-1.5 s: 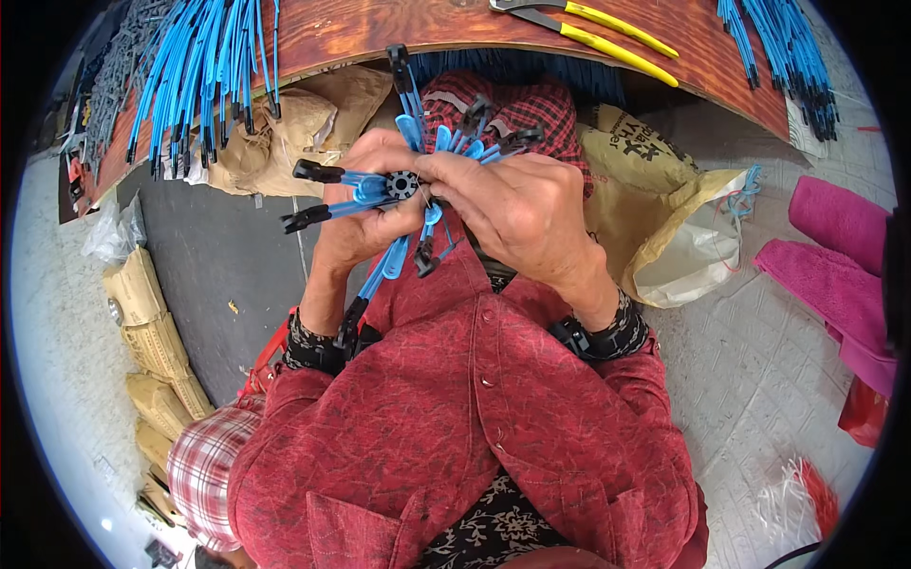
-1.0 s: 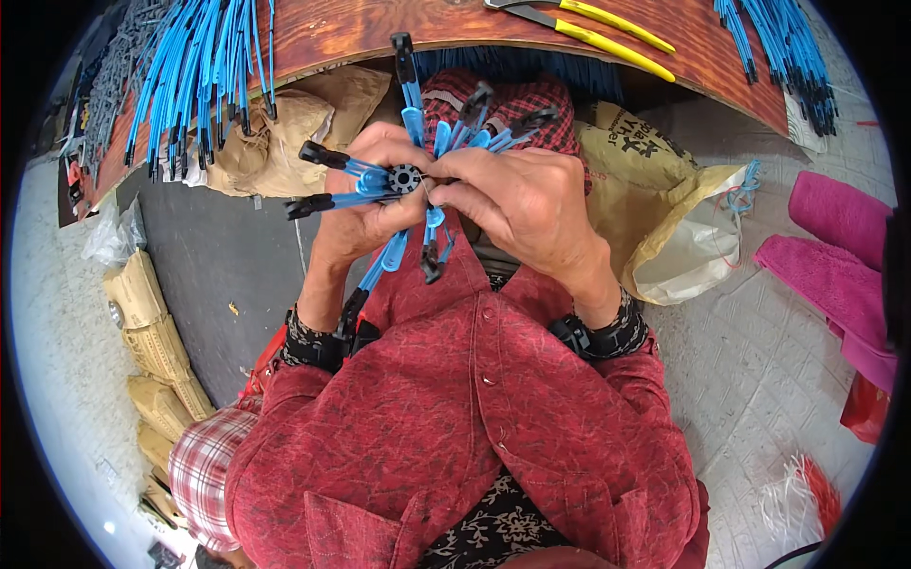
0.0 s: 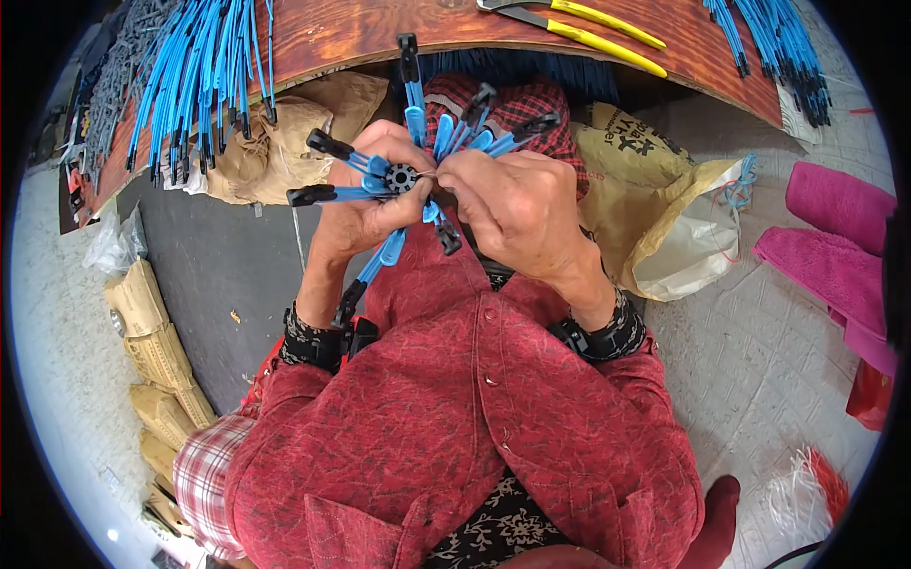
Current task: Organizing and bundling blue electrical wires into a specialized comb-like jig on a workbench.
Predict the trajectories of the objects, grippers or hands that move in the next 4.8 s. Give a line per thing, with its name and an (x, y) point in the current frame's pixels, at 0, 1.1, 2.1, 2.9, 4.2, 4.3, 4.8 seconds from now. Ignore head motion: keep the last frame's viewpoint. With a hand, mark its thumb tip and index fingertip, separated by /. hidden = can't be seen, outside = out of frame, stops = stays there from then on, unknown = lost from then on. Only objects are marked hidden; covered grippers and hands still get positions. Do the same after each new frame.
blue umbrella rib assembly with gray hub: (401, 178) (427, 142) (430, 234) (383, 189) (421, 174) (421, 185) (412, 179)
left hand: (432, 188)/(423, 172) (443, 157)/(441, 123) (447, 251)/(426, 178) (419, 205)/(401, 168) (452, 198)/(442, 175) (449, 214)/(442, 189) (445, 203)/(436, 177)
right hand: (455, 185)/(464, 181) (464, 165)/(498, 172) (467, 239)/(476, 239) (414, 187)/(422, 186) (536, 181)/(485, 171) (536, 159)/(493, 184) (611, 67)/(624, 51)

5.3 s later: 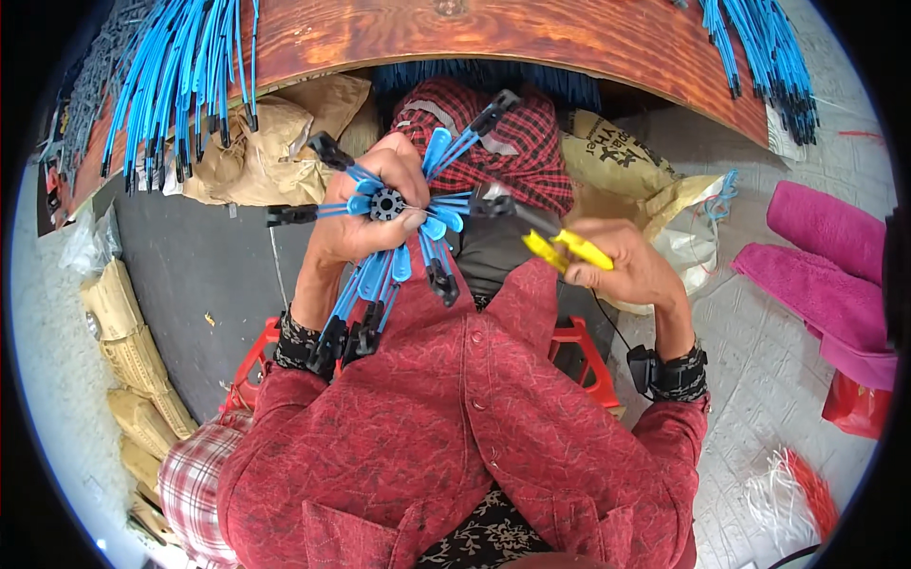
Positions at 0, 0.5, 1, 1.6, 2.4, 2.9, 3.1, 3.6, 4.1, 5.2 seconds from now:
blue umbrella rib assembly with gray hub: (386, 203) (401, 211) (387, 204) (410, 209) (407, 214) (389, 205) (380, 200) (366, 187) (402, 207) (401, 187)
yellow-handled pliers: (544, 233) (549, 257) (535, 232) (530, 222) (522, 232) (493, 232) (477, 231) (453, 221) (499, 259) (522, 213)
left hand: (424, 226)/(409, 205) (436, 236)/(423, 215) (427, 225)/(407, 208) (442, 230)/(421, 204) (435, 254)/(426, 200) (407, 258)/(423, 199) (387, 246)/(417, 188) (376, 230)/(401, 181) (414, 257)/(440, 201) (430, 234)/(439, 172)
right hand: (568, 286)/(574, 269) (568, 299)/(556, 286) (557, 271)/(548, 255) (594, 246)/(563, 227) (579, 254)/(564, 226) (525, 273)/(535, 245) (504, 263)/(515, 242) (466, 254)/(483, 235) (531, 323)/(525, 285) (562, 253)/(581, 191)

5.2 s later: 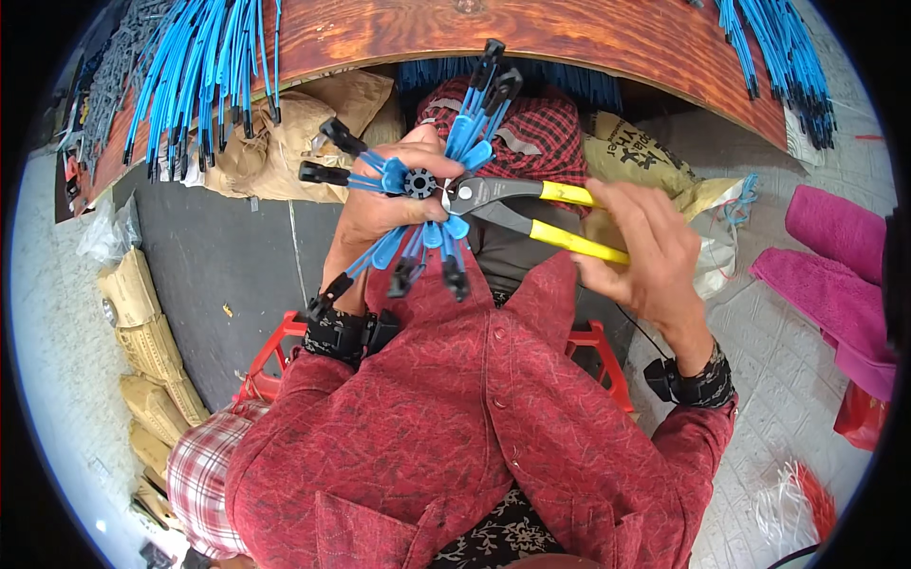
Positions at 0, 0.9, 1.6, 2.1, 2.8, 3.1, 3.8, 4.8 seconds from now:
blue umbrella rib assembly with gray hub: (419, 184) (415, 191) (418, 195) (430, 188) (428, 202) (426, 201) (440, 192) (229, 166)
yellow-handled pliers: (538, 211) (517, 243) (518, 239) (532, 213) (524, 226) (519, 230) (544, 219) (607, 29)
left hand: (447, 230)/(457, 169) (437, 251)/(456, 181) (444, 240)/(459, 181) (456, 233)/(466, 177) (446, 255)/(470, 195) (442, 258)/(468, 195) (474, 229)/(488, 171) (136, 209)/(143, 184)
right hand: (578, 252)/(596, 189) (570, 245)/(544, 286) (573, 289)/(525, 243) (591, 236)/(548, 184) (558, 243)/(538, 209) (543, 251)/(530, 222) (582, 249)/(574, 222) (622, 56)/(643, 22)

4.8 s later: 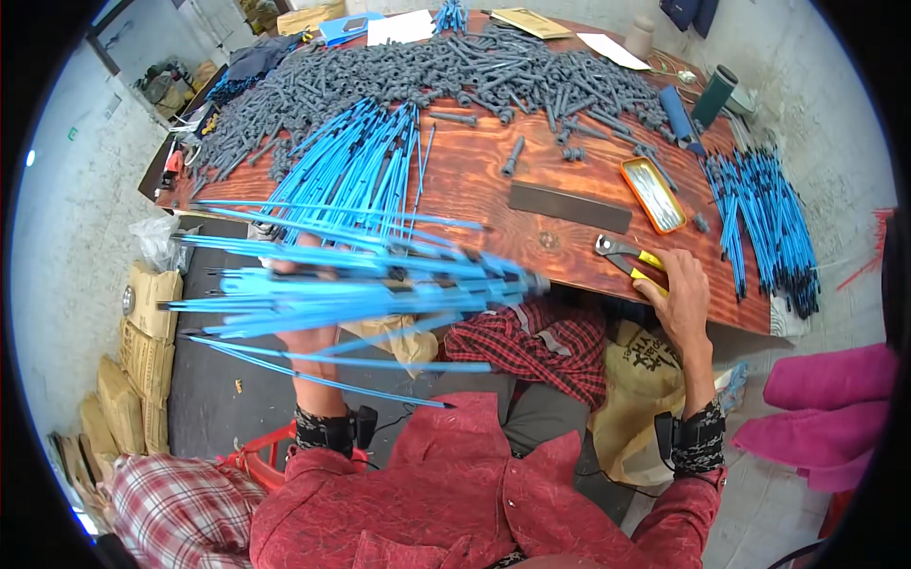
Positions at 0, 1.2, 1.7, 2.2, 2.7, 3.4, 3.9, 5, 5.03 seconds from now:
blue umbrella rib assembly with gray hub: (363, 294) (339, 161) (276, 100) (298, 130) (320, 151) (277, 87) (318, 164) hidden hidden
yellow-handled pliers: (635, 263) (632, 257) (632, 259) (631, 256) (634, 259) hidden hidden (656, 269) (656, 269)
left hand: (285, 279)/(297, 265) (310, 159)/(311, 143) (188, 179)/(193, 160) (223, 170)/(231, 153) (291, 125)/(287, 129) (257, 136)/(250, 94) (295, 175)/(301, 140) (564, 260)/(577, 250) (562, 257)/(573, 248)

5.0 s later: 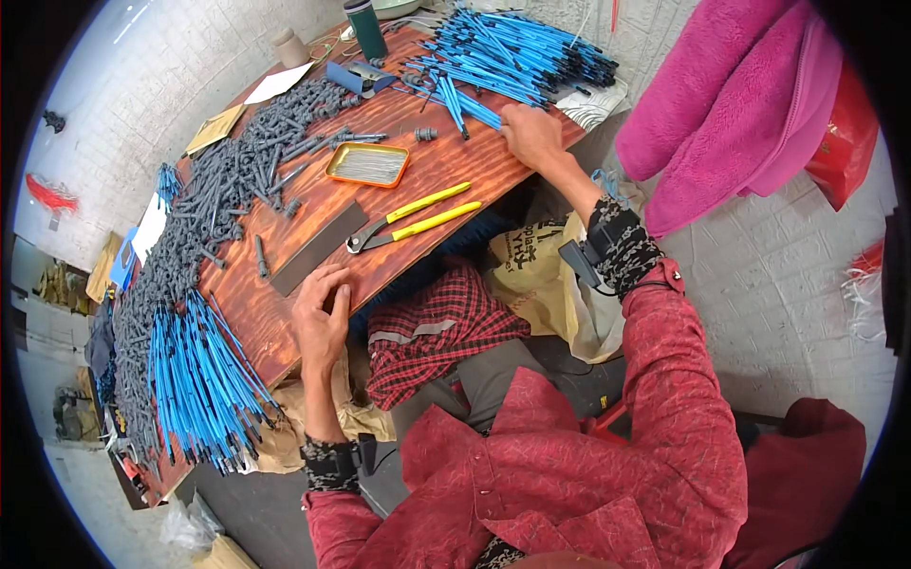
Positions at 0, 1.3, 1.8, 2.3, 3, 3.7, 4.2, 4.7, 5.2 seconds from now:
loose heap of blue umbrella ribs: (461, 102) (471, 90) (475, 98) (496, 112) (480, 103) (481, 108) (490, 120) stops
small bunch of blue umbrella ribs: hidden hidden hidden hidden hidden hidden hidden (509, 126) (400, 211)
left hand: (344, 289)/(344, 275) (345, 283)/(348, 275) (346, 286)/(350, 276) (345, 282)/(349, 272) (348, 283)/(350, 273) (344, 280)/(348, 272) (342, 295)/(344, 289) (342, 291)/(345, 284) (301, 264)/(289, 239)
right hand: (506, 123)/(508, 118) (496, 128)/(504, 100) (506, 131)/(509, 102) (459, 166)/(457, 131) (498, 116)/(493, 103) (526, 111)/(533, 106) (556, 157)/(566, 147) (553, 119)/(556, 137) (495, 243)/(498, 249)

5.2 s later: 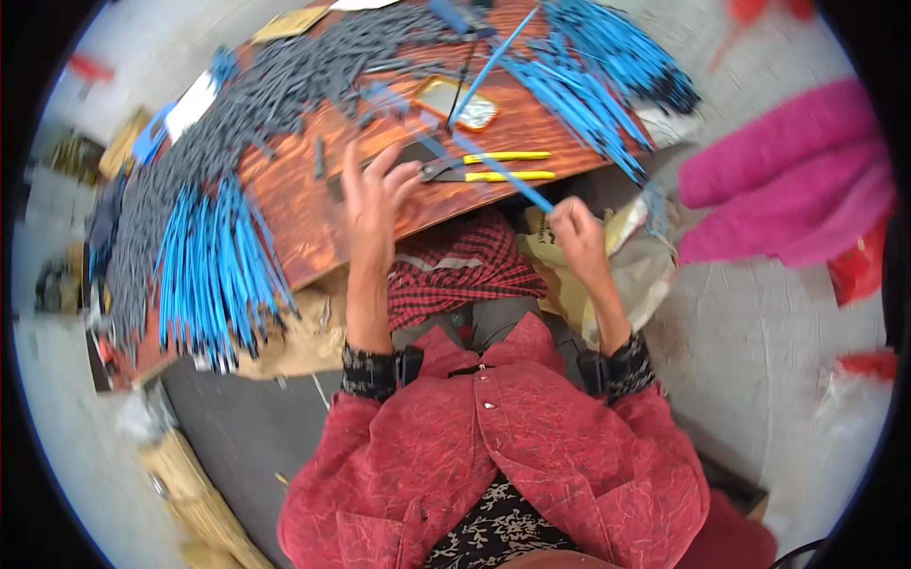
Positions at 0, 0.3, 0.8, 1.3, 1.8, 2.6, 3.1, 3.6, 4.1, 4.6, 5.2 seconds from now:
small bunch of blue umbrella ribs: (481, 154) (441, 191) (410, 206) (420, 191) (413, 193) (423, 217) (390, 237) (394, 235) (394, 230) (402, 222) (408, 219)
small bunch of blue umbrella ribs: hidden hidden hidden hidden hidden hidden hidden (592, 92) (597, 56) (521, 93) (447, 185)
left hand: (380, 171)/(368, 144) (376, 163)/(382, 140) (361, 165)/(371, 146) (362, 168)/(371, 156) (367, 167)/(357, 158) (360, 172)/(376, 155) (340, 173)/(351, 167) (343, 174)/(353, 167) (343, 175)/(353, 163) (366, 163)/(367, 152) (383, 149)/(386, 149)
right hand: (558, 213)/(558, 219) (528, 241)/(534, 239) (495, 259)/(499, 259) (503, 249)/(507, 245) (497, 249)/(496, 252) (485, 265)/(476, 283) (566, 180)/(570, 179) (625, 119)/(621, 127) (619, 113)/(607, 108) (565, 217)/(564, 213) (519, 253)/(520, 253)

